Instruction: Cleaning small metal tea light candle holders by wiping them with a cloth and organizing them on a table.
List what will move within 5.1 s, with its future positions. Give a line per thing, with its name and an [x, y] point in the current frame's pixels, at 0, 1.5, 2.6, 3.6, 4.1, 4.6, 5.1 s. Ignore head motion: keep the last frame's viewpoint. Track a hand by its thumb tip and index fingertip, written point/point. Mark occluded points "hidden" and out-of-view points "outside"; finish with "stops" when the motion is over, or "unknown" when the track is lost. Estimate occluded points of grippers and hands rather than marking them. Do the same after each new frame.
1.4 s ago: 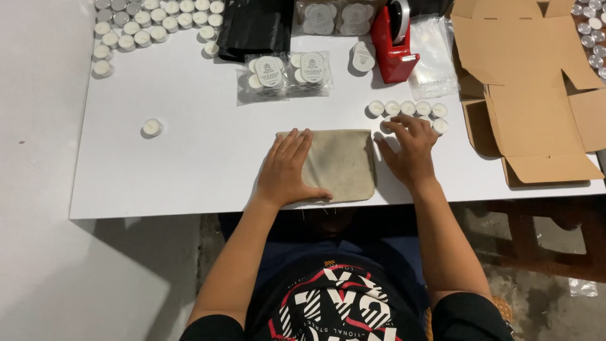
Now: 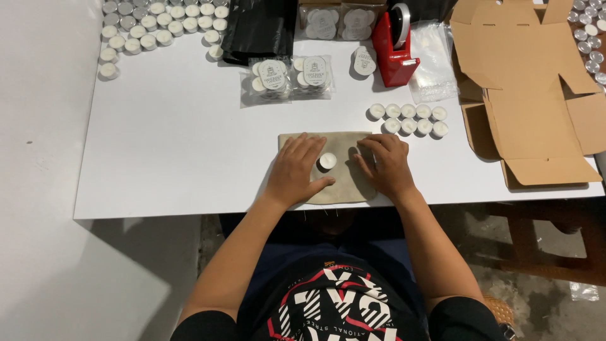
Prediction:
white tea light in metal cup: [327, 161] [333, 144] [330, 152] [335, 160] [330, 181] [337, 173] [351, 148]
left hand: [335, 182]/[324, 139] [332, 195]/[314, 138] [333, 199]/[313, 138] [334, 201]/[314, 138] [327, 198]/[314, 140] [334, 201]/[314, 140] [334, 203]/[314, 140]
right hand: [359, 155]/[360, 143] [333, 152]/[332, 136] [328, 163]/[328, 145] [334, 169]/[334, 151] [329, 190]/[328, 174] [336, 180]/[335, 164] [348, 154]/[351, 140]

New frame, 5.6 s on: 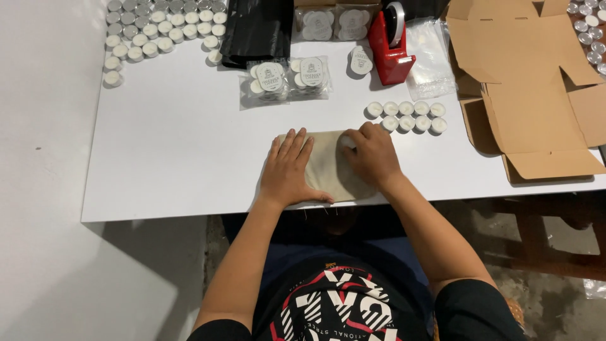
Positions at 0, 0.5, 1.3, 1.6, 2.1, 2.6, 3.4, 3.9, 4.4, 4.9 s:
white tea light in metal cup: [347, 143] [327, 167] [323, 168] [329, 155] [327, 159] [325, 156] [321, 159] [324, 157] [322, 163] [382, 128]
right hand: [346, 148]/[347, 135] [325, 176]/[324, 160] [321, 176]/[322, 160] [330, 152]/[325, 147] [327, 154]/[325, 150] [323, 161]/[321, 149] [319, 169]/[320, 151] [319, 168]/[321, 151] [318, 171]/[318, 156] [370, 135]/[373, 119]

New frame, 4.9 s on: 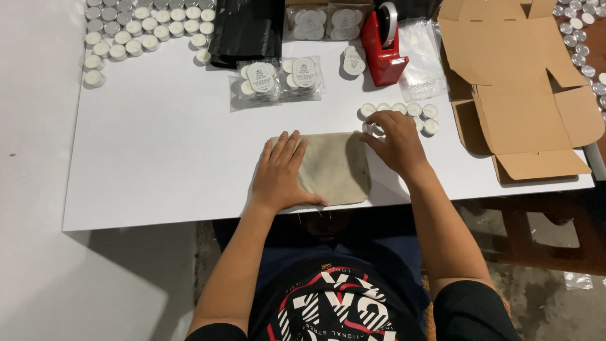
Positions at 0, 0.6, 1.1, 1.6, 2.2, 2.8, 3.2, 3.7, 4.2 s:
white tea light in metal cup: [376, 130] [365, 124] [364, 117] stops
white tea light in metal cup: hidden hidden hidden hidden hidden [225, 150] [225, 148] [225, 148] [264, 137]
bunch of white tea lights: [132, 39] [132, 39] [132, 39] [77, 32] [80, 59] [192, 154] stops
left hand: [327, 204]/[305, 143] [328, 204]/[305, 143] [222, 109]/[204, 84] [123, 38]/[81, 12] [144, 60]/[104, 34] [249, 186]/[225, 145] [272, 185]/[258, 150] [297, 192]/[283, 168] [292, 194]/[282, 180]
right hand: [363, 136]/[366, 120] [375, 137]/[360, 133] [308, 182]/[310, 147] [304, 192]/[298, 152] [306, 194]/[302, 155] [310, 179]/[313, 144] [310, 177]/[313, 144] [248, 161]/[240, 143] [266, 151]/[254, 127]

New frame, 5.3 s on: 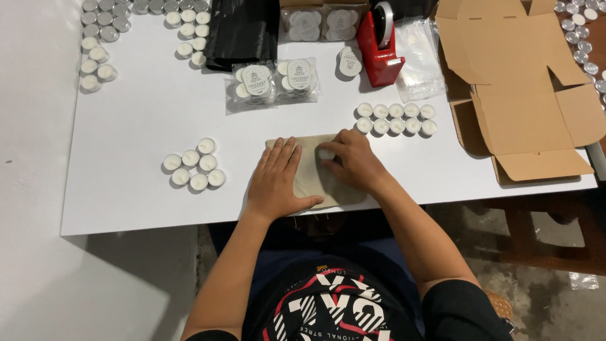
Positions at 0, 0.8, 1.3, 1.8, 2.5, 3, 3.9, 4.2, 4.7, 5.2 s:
white tea light in metal cup: [327, 152] [325, 148] [311, 178] [311, 176] [310, 174] [309, 177] [311, 165] [311, 178] stops
right hand: [324, 163]/[322, 148] [325, 157]/[321, 143] [310, 187]/[304, 173] [308, 187]/[309, 169] [308, 183]/[305, 167] [308, 187]/[308, 168] [310, 168]/[308, 159] [307, 185]/[306, 171] [307, 191]/[308, 174] [306, 185]/[307, 169]

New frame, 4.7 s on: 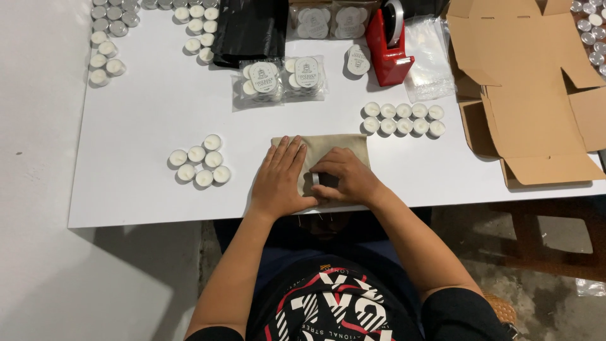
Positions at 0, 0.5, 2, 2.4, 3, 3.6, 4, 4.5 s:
white tea light in metal cup: [315, 179] [315, 174] [317, 170] [315, 172] [313, 172] [314, 164] [313, 177] [313, 174]
right hand: [311, 189]/[312, 172] [310, 184]/[311, 167] [313, 177]/[315, 162] [310, 179]/[311, 161] [310, 179]/[310, 162] [315, 167]/[314, 150] [307, 186]/[313, 172] [306, 183]/[312, 169]

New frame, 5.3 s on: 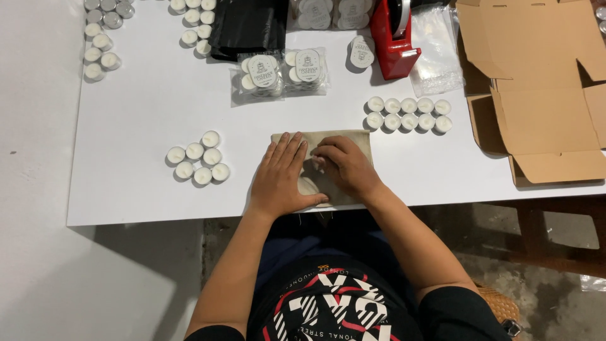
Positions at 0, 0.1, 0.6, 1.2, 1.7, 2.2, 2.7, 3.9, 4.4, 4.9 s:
right hand: [319, 158]/[315, 151] [312, 173]/[312, 150] [313, 171]/[312, 150] [312, 174]/[312, 156] [309, 172]/[310, 152] [312, 171]/[314, 151] [315, 159]/[315, 149] [315, 174]/[314, 152] [314, 174]/[315, 155] [318, 165]/[317, 159]

